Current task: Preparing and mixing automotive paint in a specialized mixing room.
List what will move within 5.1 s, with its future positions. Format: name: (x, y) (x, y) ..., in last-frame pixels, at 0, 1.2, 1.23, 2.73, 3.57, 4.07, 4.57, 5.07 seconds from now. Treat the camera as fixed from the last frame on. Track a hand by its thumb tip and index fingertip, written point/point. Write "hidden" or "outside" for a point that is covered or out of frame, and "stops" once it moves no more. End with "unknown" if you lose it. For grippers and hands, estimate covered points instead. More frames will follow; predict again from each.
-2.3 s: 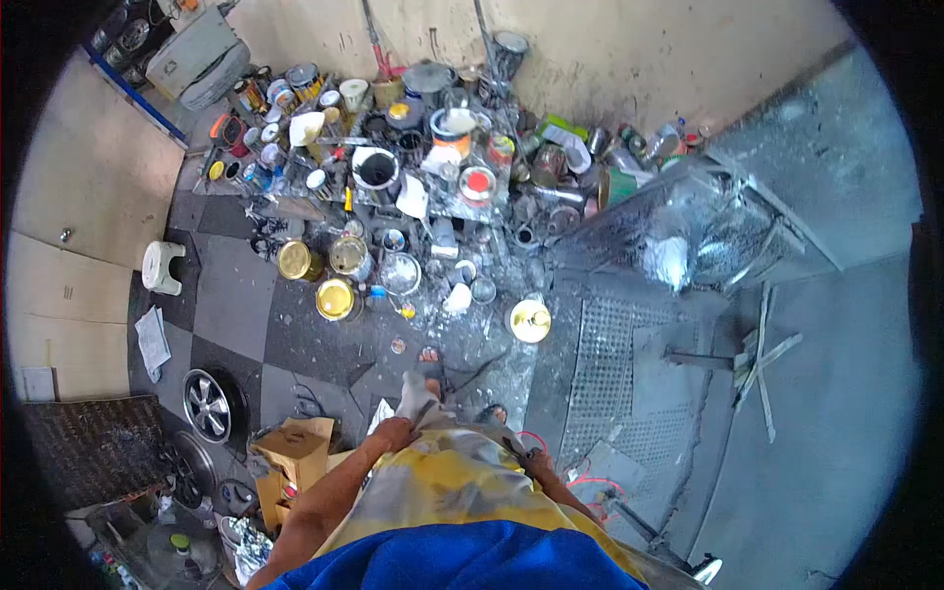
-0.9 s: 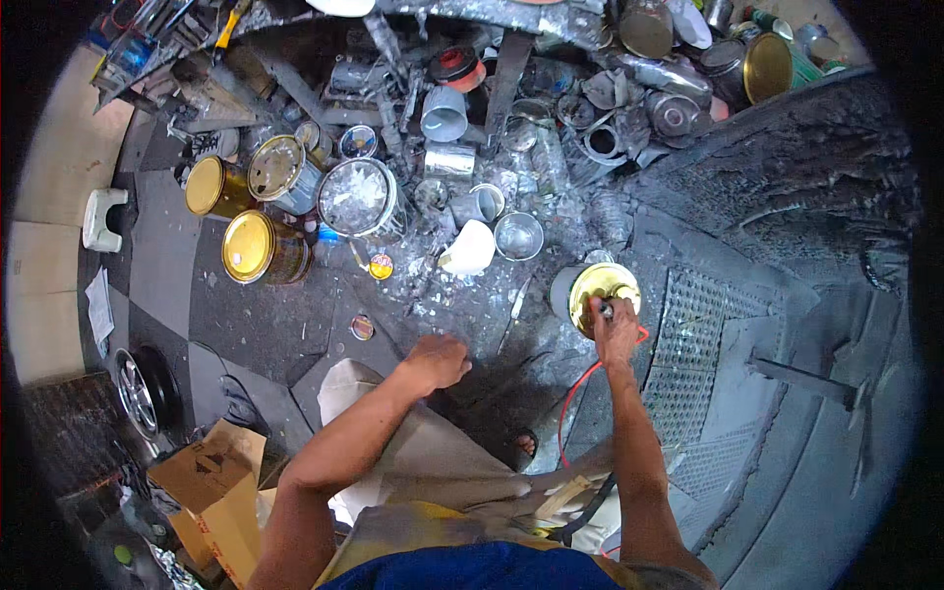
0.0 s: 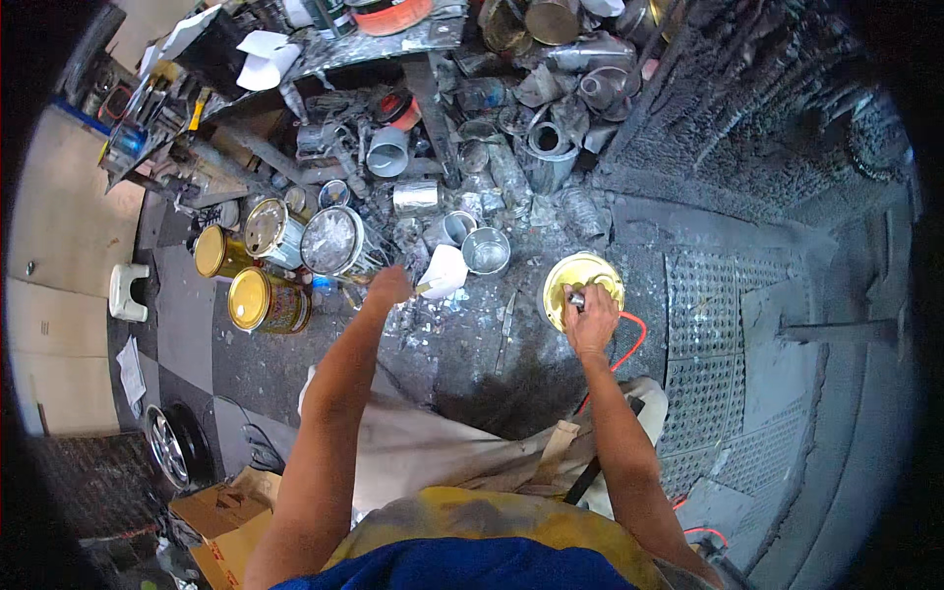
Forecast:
red air hose: (637, 342) (639, 342) (638, 338) outside outside outside (619, 348) (642, 300)
left hand: (408, 291)/(398, 285) (435, 285)/(418, 281) (431, 288)/(416, 282) (330, 453)/(325, 454) unknown
right hand: (573, 296)/(583, 295) (575, 292)/(588, 295) (572, 290)/(584, 293) (500, 239)/(511, 229) (441, 251)/(450, 240) (438, 254)/(445, 242) (566, 238)/(577, 233) (564, 254)/(579, 246)

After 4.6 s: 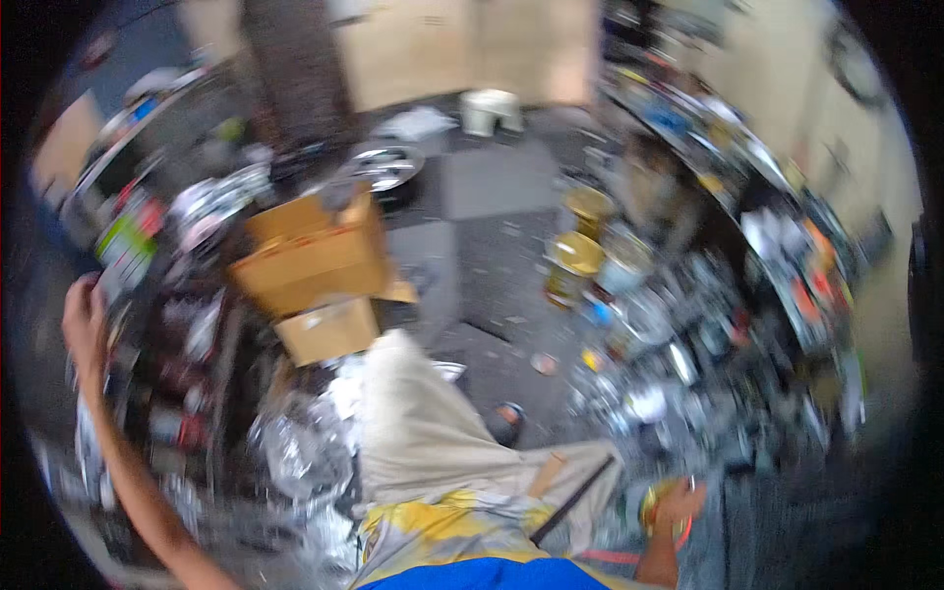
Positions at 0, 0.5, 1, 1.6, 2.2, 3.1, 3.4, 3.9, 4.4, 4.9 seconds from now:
red air hose: (612, 558) (655, 555) (646, 560) (633, 571) (632, 568) (633, 568) (602, 551) (618, 512) (619, 510) (624, 495)
spray gun with grey cup: (663, 388) (663, 388) (663, 388) (645, 391) (637, 382) (654, 372) (711, 345) (791, 239) (791, 244) (815, 284)
left hand: (93, 287)/(93, 277) (478, 208)/(471, 205) (622, 314)/(617, 308) (631, 403)/(621, 397) (622, 394)/(616, 391) (636, 369)/(634, 376) (696, 356)/(684, 362) (793, 250)/(785, 268) (793, 265)/(784, 283) (807, 302)/(800, 330)
right hand: (689, 480)/(694, 487) (682, 483)/(690, 490) (678, 481)/(686, 488) (673, 488)/(680, 495) (672, 486)/(680, 493) (673, 484)/(683, 490) (688, 484)/(699, 482) (639, 438)/(651, 429) (657, 422)/(644, 425) (637, 420)/(657, 418)

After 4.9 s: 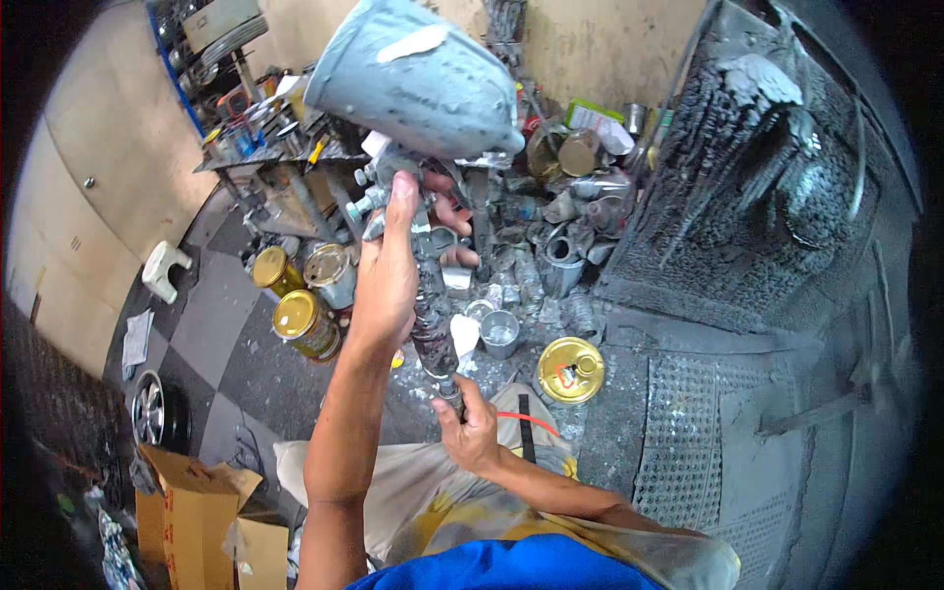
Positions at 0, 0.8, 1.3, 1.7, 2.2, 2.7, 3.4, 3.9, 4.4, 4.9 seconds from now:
red air hose: (524, 419) (532, 427) (531, 429) (502, 423) (524, 428) (535, 444) (519, 430) (488, 399) stops
spray gun with grey cup: (410, 140) (581, 260) (594, 280) (414, 245) (340, 361) (356, 413) (363, 398) (359, 384) stops
green and white can with gold top: (569, 370) (569, 370) (569, 370) (569, 370) (571, 368) (584, 367) (625, 378) stops
open empty metal tin: (499, 332) (499, 332) (499, 332) (499, 332) (499, 332) (499, 332) (499, 332) (498, 330) (548, 336) (551, 340)
left hand: (404, 173)/(442, 191) (572, 281)/(589, 332) (567, 292)/(581, 325) (400, 255)/(449, 269) (334, 362)/(357, 367) (355, 405)/(368, 407) (386, 402)/(380, 427) (400, 374)/(390, 383) (396, 366)/(386, 367) (396, 368)/(384, 366)
right hand: (430, 402)/(445, 376) (450, 401)/(458, 384) (451, 404)/(453, 391) (515, 386)/(542, 357) (544, 394)/(580, 359) (570, 378)/(601, 351) (593, 357)/(619, 337) (497, 354)/(496, 311) (542, 358)/(555, 318) (516, 403)/(524, 396)

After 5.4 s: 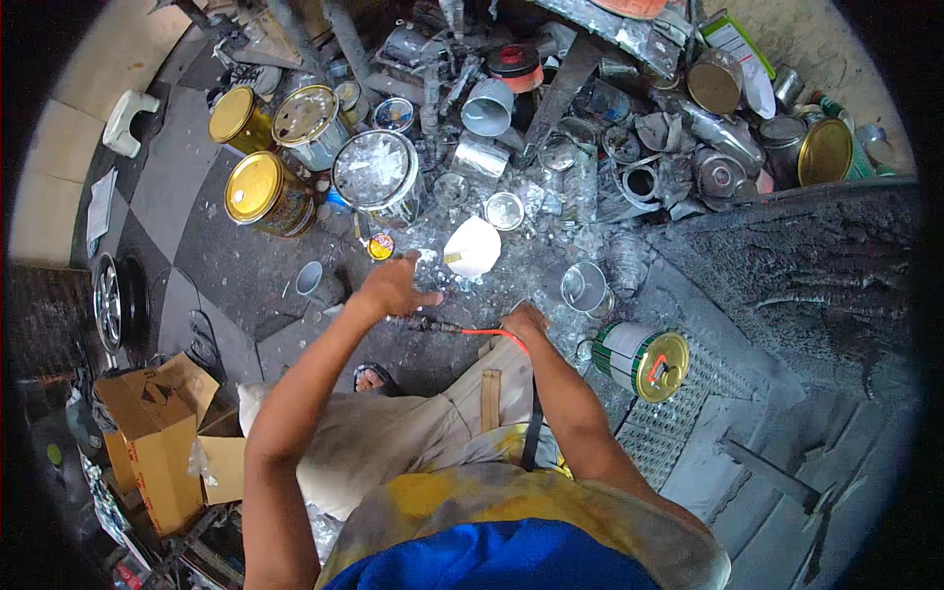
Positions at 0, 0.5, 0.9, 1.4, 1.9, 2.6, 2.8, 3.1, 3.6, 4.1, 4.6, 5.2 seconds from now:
white paper paint strainer: (472, 246) (465, 248) (452, 239) (463, 254) (477, 247) (504, 203) stops
paint-covered knife: hidden (496, 312) (498, 310) hidden hidden hidden (491, 308) (491, 292) (490, 230) (500, 183) outside hidden
small clear mixing cup: hidden hidden (464, 263) (478, 277) (487, 279) (500, 281) (464, 269) stops
left hand: (438, 301)/(419, 261) (448, 258)/(440, 262) (432, 255)/(427, 259) (446, 259)/(444, 259) (458, 247)/(453, 244) (485, 210)/(477, 212) (459, 232)/(454, 236) (433, 318)/(427, 310) (433, 317)/(422, 296) (464, 330)/(468, 340) (457, 364)/(451, 351) (419, 362)/(406, 346)
right hand: (505, 320)/(520, 316) (498, 326)/(501, 322) (496, 309)/(501, 305) (466, 284)/(479, 269) (467, 272)/(474, 256) (496, 292)/(507, 284) (486, 317)/(500, 315) (478, 305)/(488, 302) (491, 228)/(504, 228) (460, 289)/(461, 290) outside (609, 118)/(617, 112)

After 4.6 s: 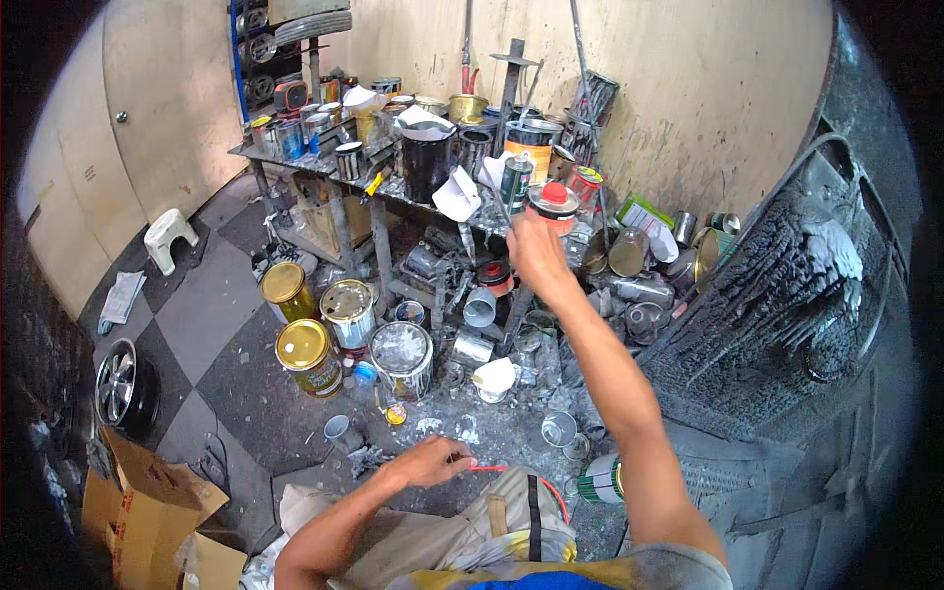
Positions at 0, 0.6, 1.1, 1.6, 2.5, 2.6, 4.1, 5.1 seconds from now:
red air hose: (516, 472) (516, 472) (516, 472) (516, 472) (516, 472) (516, 472) (615, 584) hidden
spray gun with grey cup: (352, 444) (352, 444) (352, 444) (352, 444) (352, 444) (352, 444) (778, 506) (599, 457)
open empty metal tin: (558, 429) (558, 429) (561, 425) (524, 410) (454, 384) stops
left hand: (474, 463)/(468, 461) (445, 465)/(434, 458) (448, 479)/(437, 469) (449, 484)/(440, 470) (436, 485)/(423, 474) (435, 485)/(423, 474) (480, 502)/(475, 496) (457, 473)/(445, 464)
right hand: (510, 234)/(518, 232) (553, 293)/(557, 289) (543, 444)/(576, 407) (519, 431)/(535, 392) (459, 420)/(475, 391) (458, 428)/(471, 405) (752, 509)/(747, 508) (577, 496)/(589, 479)

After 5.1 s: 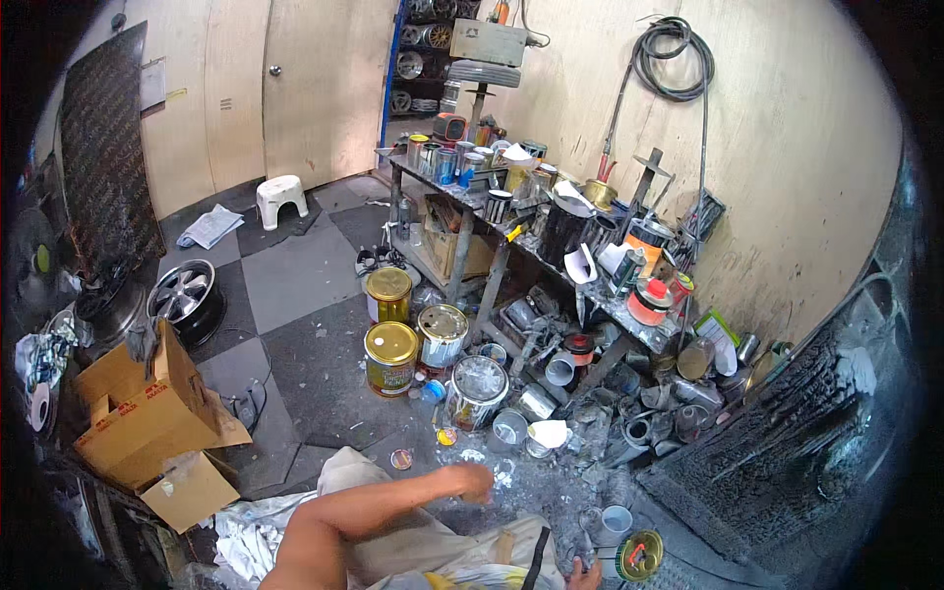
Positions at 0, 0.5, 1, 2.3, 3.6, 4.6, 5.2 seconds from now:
spray gun with grey cup: (609, 534) (584, 553) (587, 542) stops
small orange can with red cap: (651, 302) (651, 302) (651, 302) (520, 434) (476, 449) (447, 455) (447, 455)
large orange and black paint can: (643, 248) (643, 248) (643, 248) (643, 248) (705, 277) (518, 475) (517, 480)
left hand: (487, 503)/(478, 493) (481, 502)/(469, 491) (477, 499)/(468, 487) (511, 423)/(508, 433) (468, 440)/(463, 446) (512, 473)/(519, 457) (517, 483)/(532, 463)
right hand: (576, 563)/(592, 552) (554, 577)/(563, 584) (647, 349)/(677, 327) (620, 302)/(647, 271) (717, 251)/(733, 231) (502, 493)/(531, 460) (516, 500)/(515, 491)

